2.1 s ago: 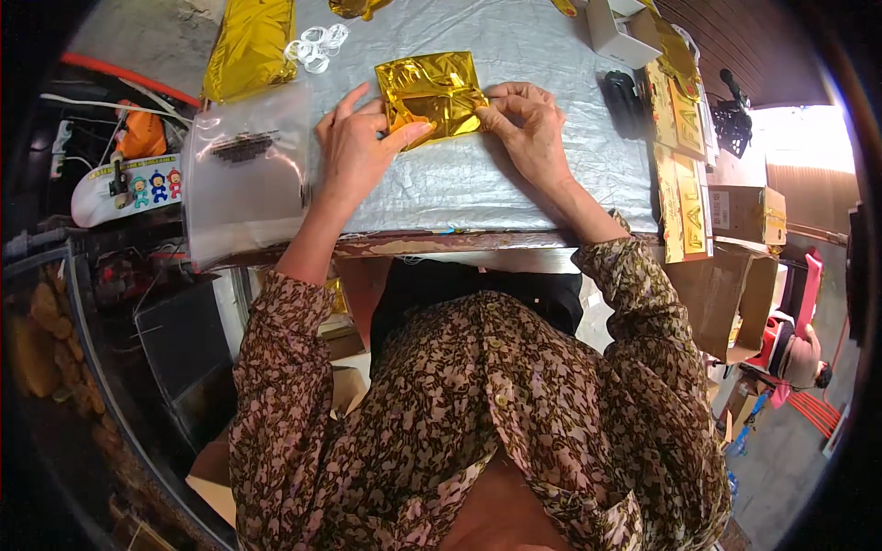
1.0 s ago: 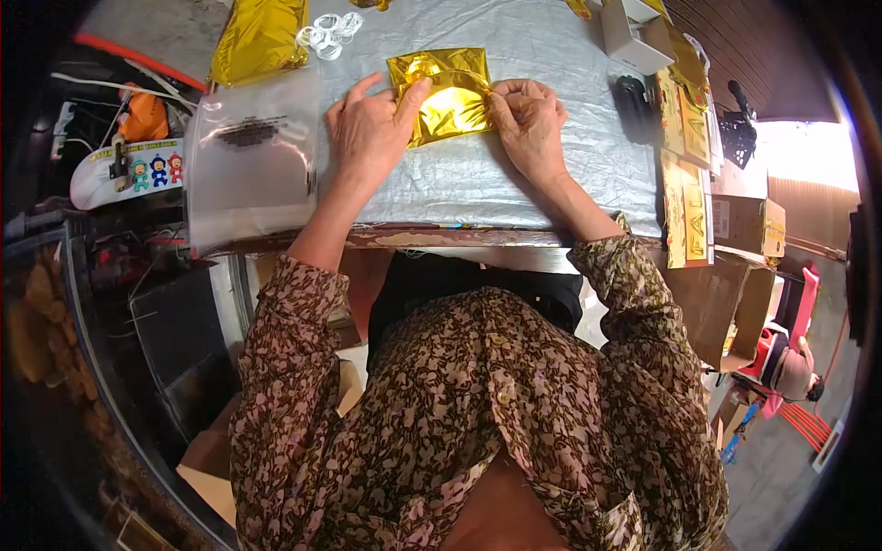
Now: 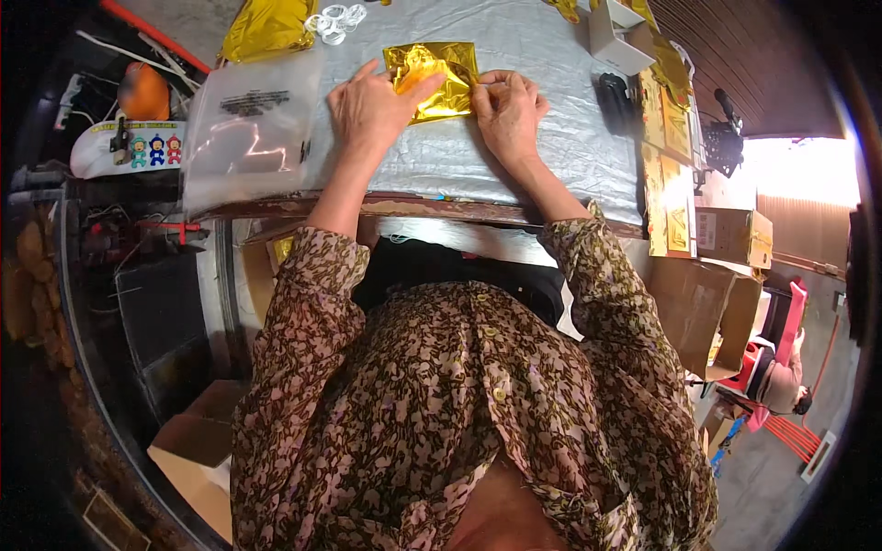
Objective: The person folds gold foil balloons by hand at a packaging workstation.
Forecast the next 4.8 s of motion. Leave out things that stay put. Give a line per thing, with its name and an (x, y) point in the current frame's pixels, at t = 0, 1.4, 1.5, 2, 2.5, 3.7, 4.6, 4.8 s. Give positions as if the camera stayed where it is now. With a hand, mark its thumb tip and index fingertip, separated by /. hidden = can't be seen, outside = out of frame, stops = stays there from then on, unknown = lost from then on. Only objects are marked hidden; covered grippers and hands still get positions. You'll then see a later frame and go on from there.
left hand: (437, 84)/(396, 85) (408, 99)/(391, 116) (409, 108)/(388, 125) (409, 120)/(390, 115) (410, 118)/(410, 68) (422, 91)/(400, 75) (430, 117)/(438, 79) (427, 117)/(430, 79)

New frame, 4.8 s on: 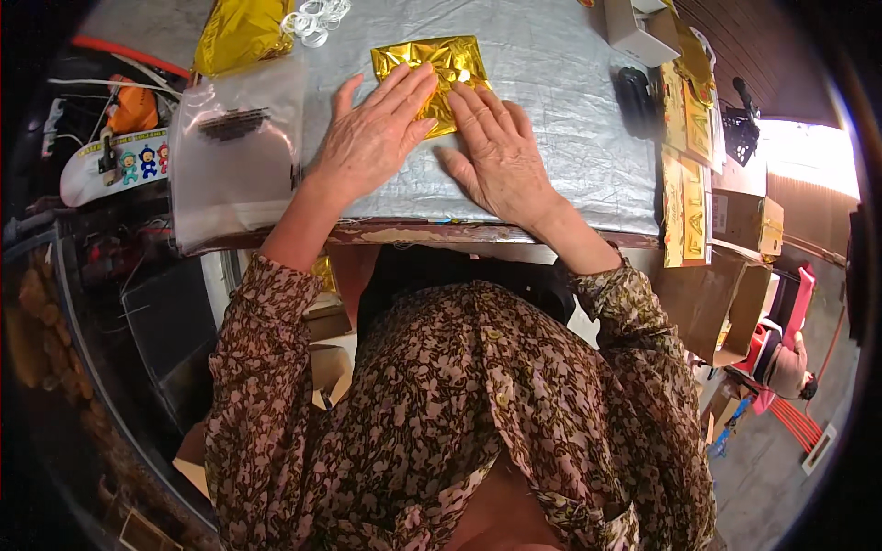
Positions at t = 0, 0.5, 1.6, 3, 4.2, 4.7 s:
left hand: (428, 122)/(429, 78) (432, 126)/(431, 81) (409, 124)/(384, 55) (406, 113)/(402, 57) (415, 142)/(413, 111) (400, 96)/(400, 90)
right hand: (441, 154)/(451, 93) (447, 92)/(457, 42) (421, 118)/(423, 62) (468, 51)/(448, 33) (455, 130)/(446, 84) (464, 116)/(457, 82)

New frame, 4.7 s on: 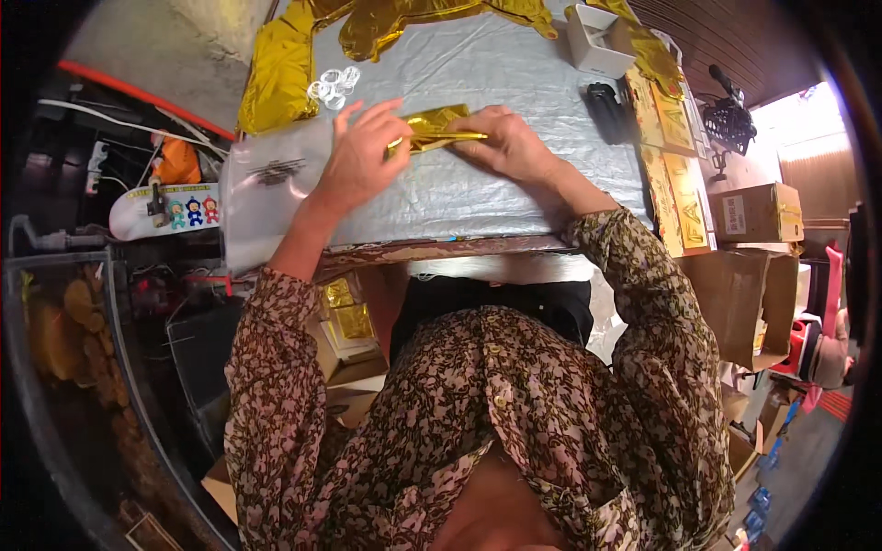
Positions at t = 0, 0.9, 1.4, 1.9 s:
folded gold foil balloon: (438, 128) (491, 166) (530, 178) (573, 192)
left hand: (404, 143)/(404, 138) (460, 149)/(450, 152) (505, 158)/(494, 164) (536, 174)/(549, 165)
right hand: (459, 154)/(450, 127) (534, 137)/(508, 144) (566, 168)/(550, 170) (615, 194)/(591, 188)

